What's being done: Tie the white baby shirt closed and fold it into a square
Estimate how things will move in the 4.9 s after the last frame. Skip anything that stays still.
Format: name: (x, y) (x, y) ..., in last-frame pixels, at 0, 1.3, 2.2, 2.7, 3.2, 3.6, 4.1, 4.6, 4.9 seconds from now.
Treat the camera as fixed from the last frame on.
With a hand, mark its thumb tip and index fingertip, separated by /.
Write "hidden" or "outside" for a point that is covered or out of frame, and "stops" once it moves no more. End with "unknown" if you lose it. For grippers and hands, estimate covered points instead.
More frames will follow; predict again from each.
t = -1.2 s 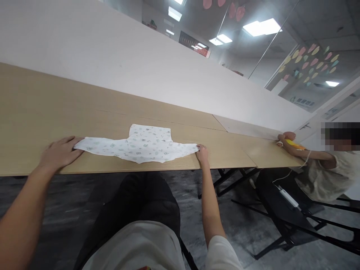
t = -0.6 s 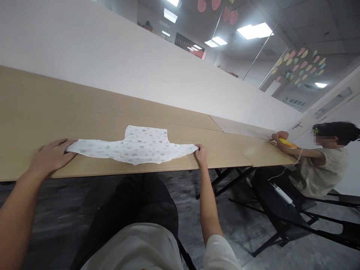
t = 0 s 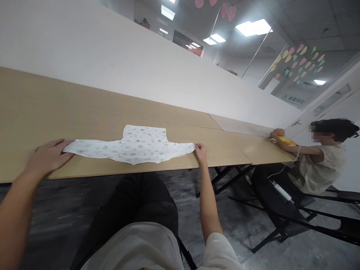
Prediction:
left hand: (72, 148)/(70, 140) (72, 148)/(70, 140) (72, 148)/(71, 140) (82, 137)/(91, 128) (148, 147)/(155, 141) (140, 150)/(141, 141) (132, 154)/(134, 147) (120, 160)/(126, 155) (123, 160)/(127, 157)
right hand: (197, 145)/(194, 146) (196, 146)/(193, 145) (133, 148)/(130, 145) (135, 145)/(134, 147) (151, 135)/(152, 136) (153, 140)/(154, 135) (156, 147)/(153, 139) (164, 149)/(161, 149) (175, 157)/(167, 154)

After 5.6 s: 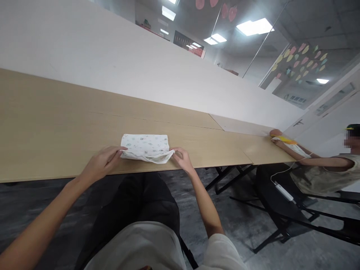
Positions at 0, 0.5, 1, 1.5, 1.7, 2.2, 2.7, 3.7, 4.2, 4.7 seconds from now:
left hand: (121, 153)/(126, 151) (124, 134)/(124, 136) (122, 137)/(122, 138) (122, 138)/(121, 138) (122, 138)/(122, 139) (125, 137)/(123, 139) stops
right hand: (171, 153)/(169, 153) (166, 137)/(164, 136) (164, 137)/(163, 138) (164, 138)/(163, 139) (163, 138)/(163, 139) (163, 138)/(163, 139) (163, 139)/(163, 139) (163, 138)/(163, 139) (162, 139)/(163, 139) (163, 135)/(163, 137)

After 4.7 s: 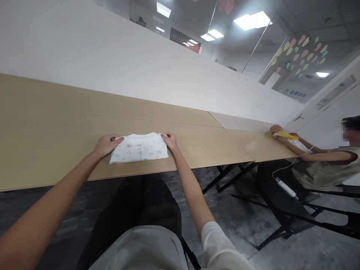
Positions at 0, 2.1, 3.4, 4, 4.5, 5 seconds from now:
right hand: (162, 135)/(162, 137) (187, 134)/(186, 131) (150, 135)/(147, 134) (151, 133)/(151, 130) (151, 142)/(147, 139) (150, 141)/(148, 137)

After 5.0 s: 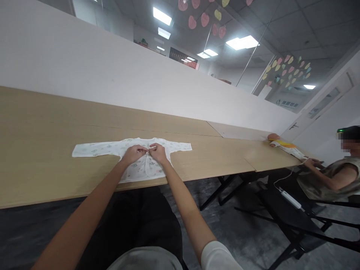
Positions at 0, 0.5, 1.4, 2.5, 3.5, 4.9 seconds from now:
left hand: (146, 151)/(148, 151) (147, 153)/(144, 157) (146, 160)/(146, 161) (148, 154)/(148, 155) (145, 145)/(145, 145) (144, 145)/(146, 144)
right hand: (150, 151)/(148, 148) (153, 149)/(153, 146) (148, 161)/(148, 156) (153, 154)/(149, 154) (150, 146)/(147, 144) (150, 145)/(147, 141)

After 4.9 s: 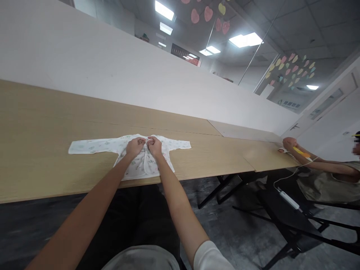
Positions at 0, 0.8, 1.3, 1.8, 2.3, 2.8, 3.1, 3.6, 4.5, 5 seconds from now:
left hand: (143, 142)/(145, 141) (145, 143)/(147, 142) (143, 142)/(146, 141) (142, 146)/(143, 147) (145, 149)/(146, 148) (146, 150)/(146, 151) (146, 149)/(146, 150) (146, 148)/(147, 149) (143, 150)/(144, 149) (143, 154)/(144, 158)
right hand: (149, 143)/(147, 138) (148, 143)/(148, 138) (150, 144)/(148, 142) (151, 146)/(145, 145) (148, 146)/(145, 145) (149, 151)/(146, 146) (150, 149)/(145, 146) (148, 150)/(144, 145) (148, 150)/(146, 150) (144, 157)/(143, 154)

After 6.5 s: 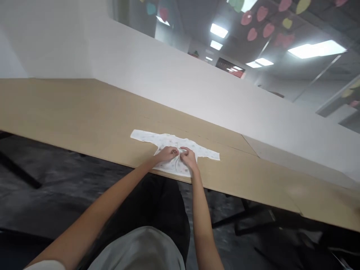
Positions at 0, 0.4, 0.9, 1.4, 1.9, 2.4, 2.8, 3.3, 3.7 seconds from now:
white patterned baby shirt: (176, 156) (175, 155) (175, 155) (175, 155) (174, 155) (175, 154) (173, 154) (178, 146) (179, 129)
left hand: (178, 154)/(179, 155) (179, 153)/(178, 154) (180, 153)/(178, 154) (178, 154)/(178, 154) (175, 157)/(175, 154) (181, 153)/(182, 146) (160, 136)/(157, 132) unknown
right hand: (182, 156)/(179, 149) (180, 156)/(178, 148) (179, 155)/(178, 148) (178, 156)/(179, 150) (179, 157)/(177, 157) (175, 166)/(173, 164) (196, 142)/(195, 142) (207, 138)/(208, 140) (212, 140)/(214, 144)

